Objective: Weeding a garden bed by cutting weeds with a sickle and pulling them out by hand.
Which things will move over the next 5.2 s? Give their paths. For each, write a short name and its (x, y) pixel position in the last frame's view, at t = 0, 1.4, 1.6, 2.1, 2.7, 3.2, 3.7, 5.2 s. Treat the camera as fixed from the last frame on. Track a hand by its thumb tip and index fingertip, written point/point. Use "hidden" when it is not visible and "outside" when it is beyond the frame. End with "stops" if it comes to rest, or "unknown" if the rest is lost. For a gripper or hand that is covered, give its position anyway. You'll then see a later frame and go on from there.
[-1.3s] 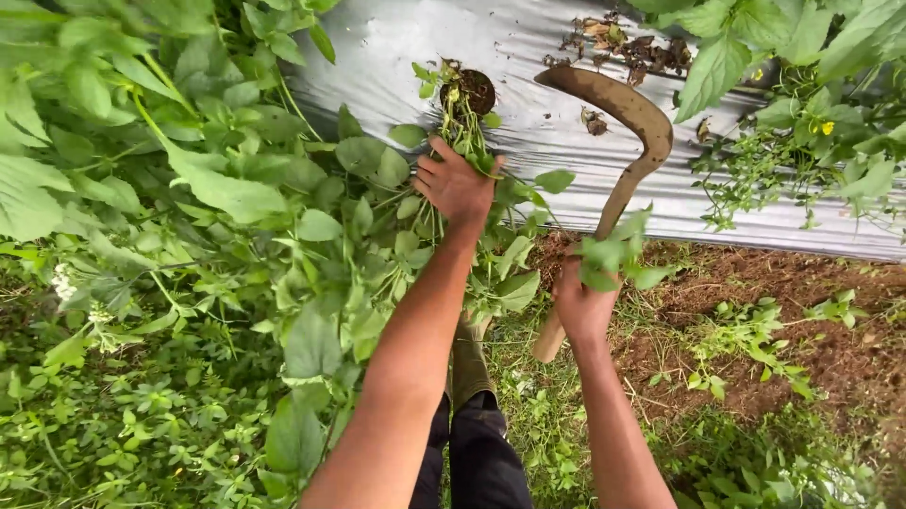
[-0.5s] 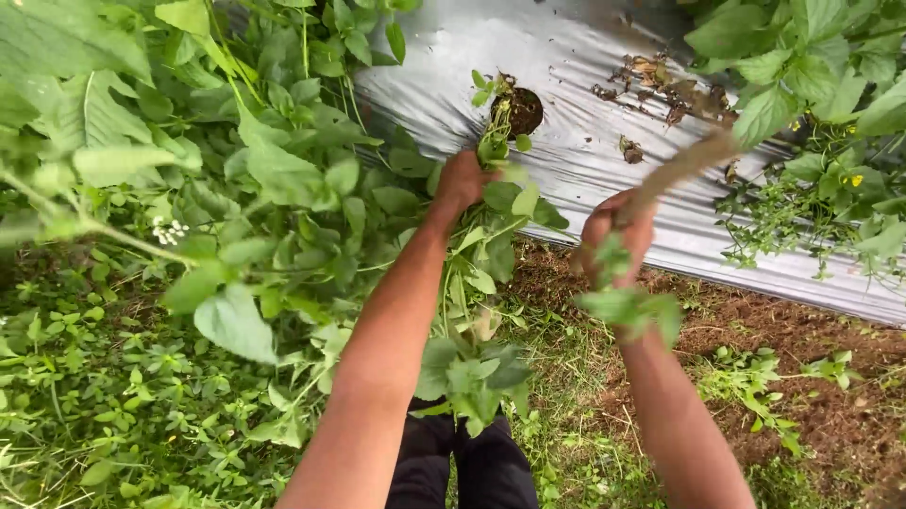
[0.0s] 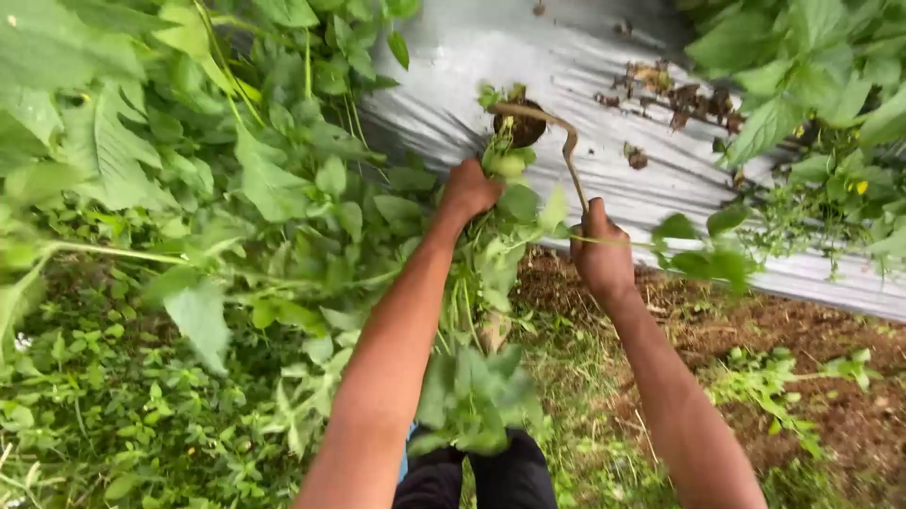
curved sickle with wooden handle: (578, 184) (623, 369) (622, 463) outside outside outside outside (646, 451)
bunch of leafy green weeds: (474, 283) (430, 295) (456, 285) (518, 284) (802, 382) outside (799, 378) (799, 378)
left hand: (511, 186)/(497, 182) (506, 303)/(497, 292) (570, 338)/(566, 316) (700, 448)/(735, 406) outside outside (541, 483)/(520, 467) (541, 367)/(523, 342)
right hand: (577, 228)/(585, 225) (612, 391)/(611, 392) (608, 483)/(604, 480) outside outside outside outside (642, 476)/(639, 467)

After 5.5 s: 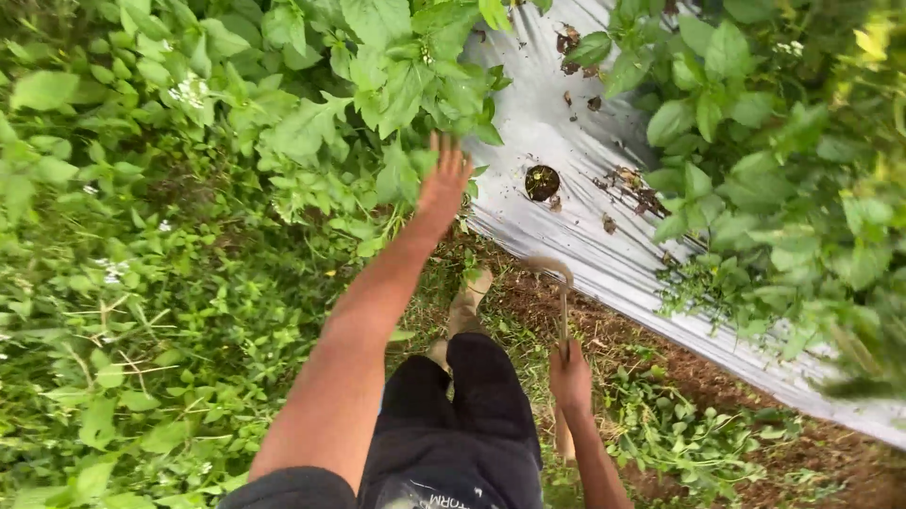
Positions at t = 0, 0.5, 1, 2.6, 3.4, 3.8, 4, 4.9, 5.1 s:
curved sickle with wooden handle: (563, 332) (458, 152) (363, 176) (415, 268) (464, 201) (484, 154) (524, 164) (468, 168) (460, 162)
bunch of long-stemmed green weeds: (403, 141) (332, 152) (308, 185) (295, 146) (310, 198) (316, 199) (320, 209) (334, 214) (344, 214)
left hand: (444, 189)/(473, 157) (370, 184)/(360, 146) (384, 222)/(375, 185) (408, 150)/(431, 90) (421, 143)/(417, 100) (415, 145)/(401, 114) (419, 148)/(409, 121) (415, 153)/(411, 136) (416, 157)/(408, 140)
right hand: (555, 350)/(557, 354) (445, 165)/(446, 155) (361, 200)/(363, 195) (388, 291)/(393, 277) (439, 228)/(443, 215) (466, 181)/(465, 172) (480, 161)/(482, 158) (450, 182)/(456, 176) (447, 187)/(450, 187)

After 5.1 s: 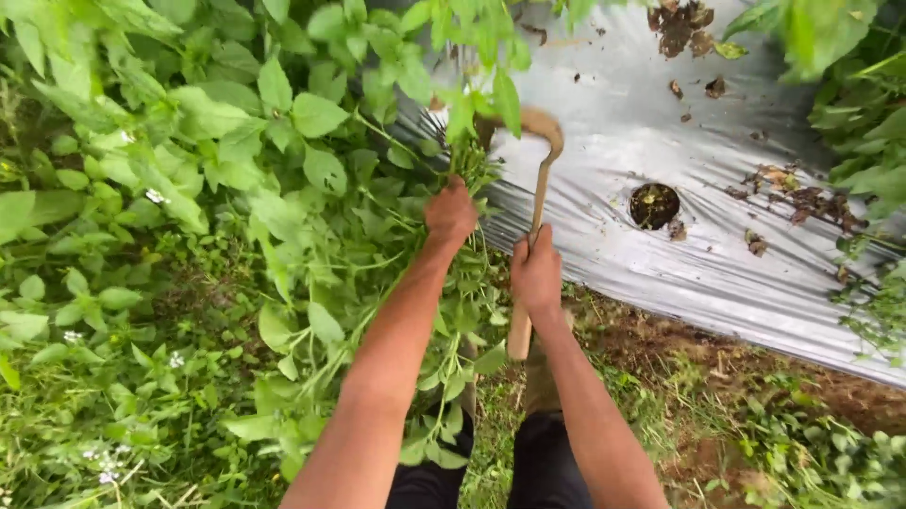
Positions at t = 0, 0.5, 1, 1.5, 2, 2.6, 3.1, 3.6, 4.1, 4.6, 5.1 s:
curved sickle with wooden handle: (538, 209) (532, 217) (537, 217) (600, 203) (623, 196) (585, 201) (502, 230) (537, 228) (564, 204) (560, 245) (656, 487)
bunch of long-stemmed green weeds: (389, 290) (392, 297) (398, 298) (400, 292) (383, 281) (381, 300) (404, 313) (425, 308) (430, 314) (399, 329) (433, 348)
left hand: (470, 210)/(456, 189) (469, 212)/(448, 204) (467, 202)/(453, 201) (458, 205)/(447, 201) (448, 199)/(430, 195) (467, 212)/(450, 211) (467, 213)/(454, 214) (464, 211)/(451, 211) (464, 222)/(447, 220) (417, 292)/(414, 295) (503, 418)/(476, 385)
right hand: (526, 244)/(529, 243) (528, 238)/(527, 235) (523, 247)/(522, 244) (560, 242)/(566, 231) (565, 229)/(566, 223) (538, 225)/(554, 216) (504, 253)/(519, 235) (521, 255)/(527, 246) (525, 243)/(529, 236) (533, 285)/(537, 277) (640, 508)/(638, 498)

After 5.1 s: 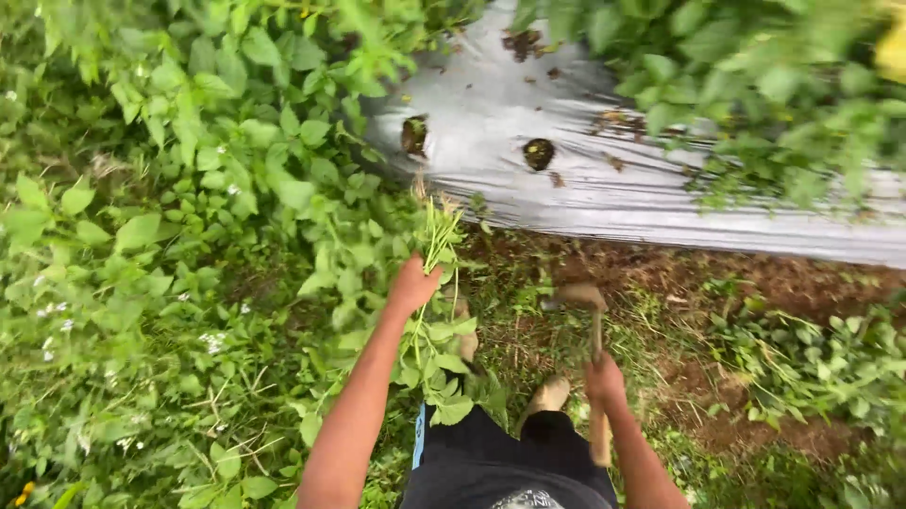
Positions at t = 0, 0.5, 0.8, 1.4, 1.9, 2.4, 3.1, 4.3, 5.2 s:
curved sickle with wooden handle: (596, 346) outside outside outside outside outside (841, 459) (750, 392) outside
bunch of leafy green weeds: (814, 368) (814, 368) (814, 368) (814, 368) (814, 368) (814, 368) (814, 368) (782, 365) outside
bunch of long-stemmed green weeds: (432, 311) (548, 283) (650, 287) (743, 377) (836, 355) (807, 354) (807, 354) (803, 365) outside
left hand: (441, 265)/(428, 260) (682, 317)/(649, 271) (714, 343)/(759, 325) outside (873, 417)/outside (768, 333)/(728, 312) (871, 342)/(870, 303) (775, 375)/(757, 342) outside
right hand: (585, 361)/(588, 361) outside outside outside outside outside (838, 454)/(827, 454) (759, 383)/(741, 392) outside

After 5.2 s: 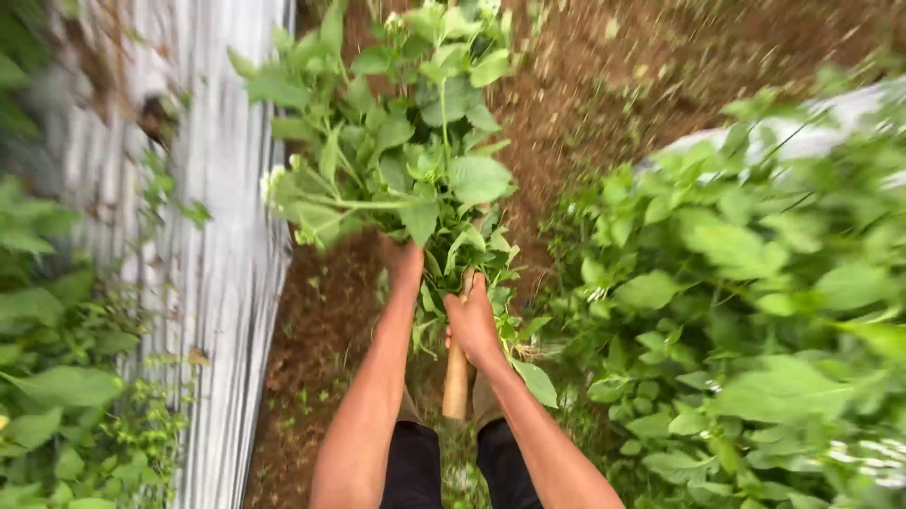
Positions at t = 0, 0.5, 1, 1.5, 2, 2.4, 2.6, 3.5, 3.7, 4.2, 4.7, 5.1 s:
curved sickle with wooden handle: (467, 283) (480, 112) outside outside hidden hidden hidden hidden hidden hidden hidden hidden
bunch of leafy green weeds: (432, 163) outside outside hidden hidden hidden hidden hidden hidden hidden hidden hidden
bunch of long-stemmed green weeds: (411, 156) outside outside hidden hidden hidden hidden hidden hidden hidden hidden hidden
left hand: (427, 226)/(407, 226) (423, 23)/(371, 98) outside unknown
right hand: (449, 301)/(478, 278) (452, 140)/(491, 111) outside outside unknown

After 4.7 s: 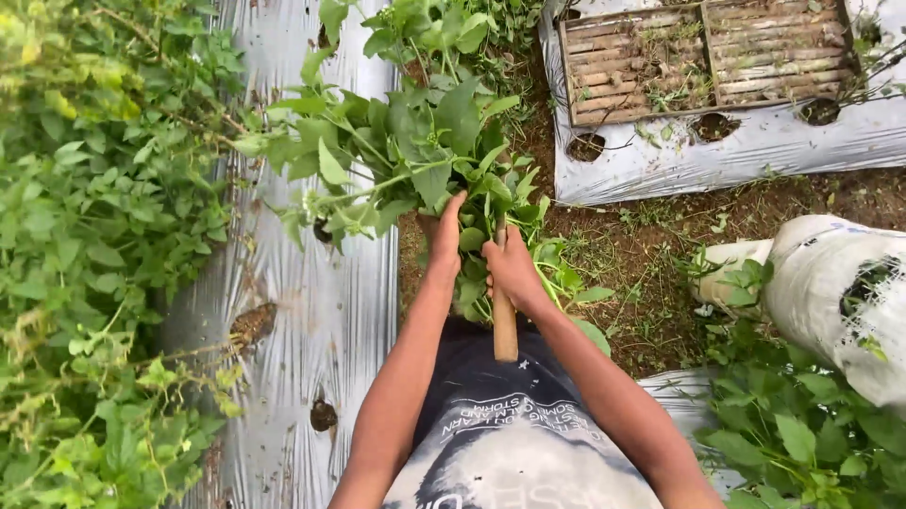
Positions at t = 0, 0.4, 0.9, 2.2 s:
curved sickle with wooden handle: (501, 233) (500, 93) outside outside
bunch of leafy green weeds: (439, 156) (446, 8) outside hidden
bunch of long-stemmed green weeds: (413, 148) outside outside hidden
left hand: (471, 186)/(423, 203) (477, 46)/(434, 81) outside outside
right hand: (488, 249)/(491, 243) (484, 98)/(487, 100) outside outside

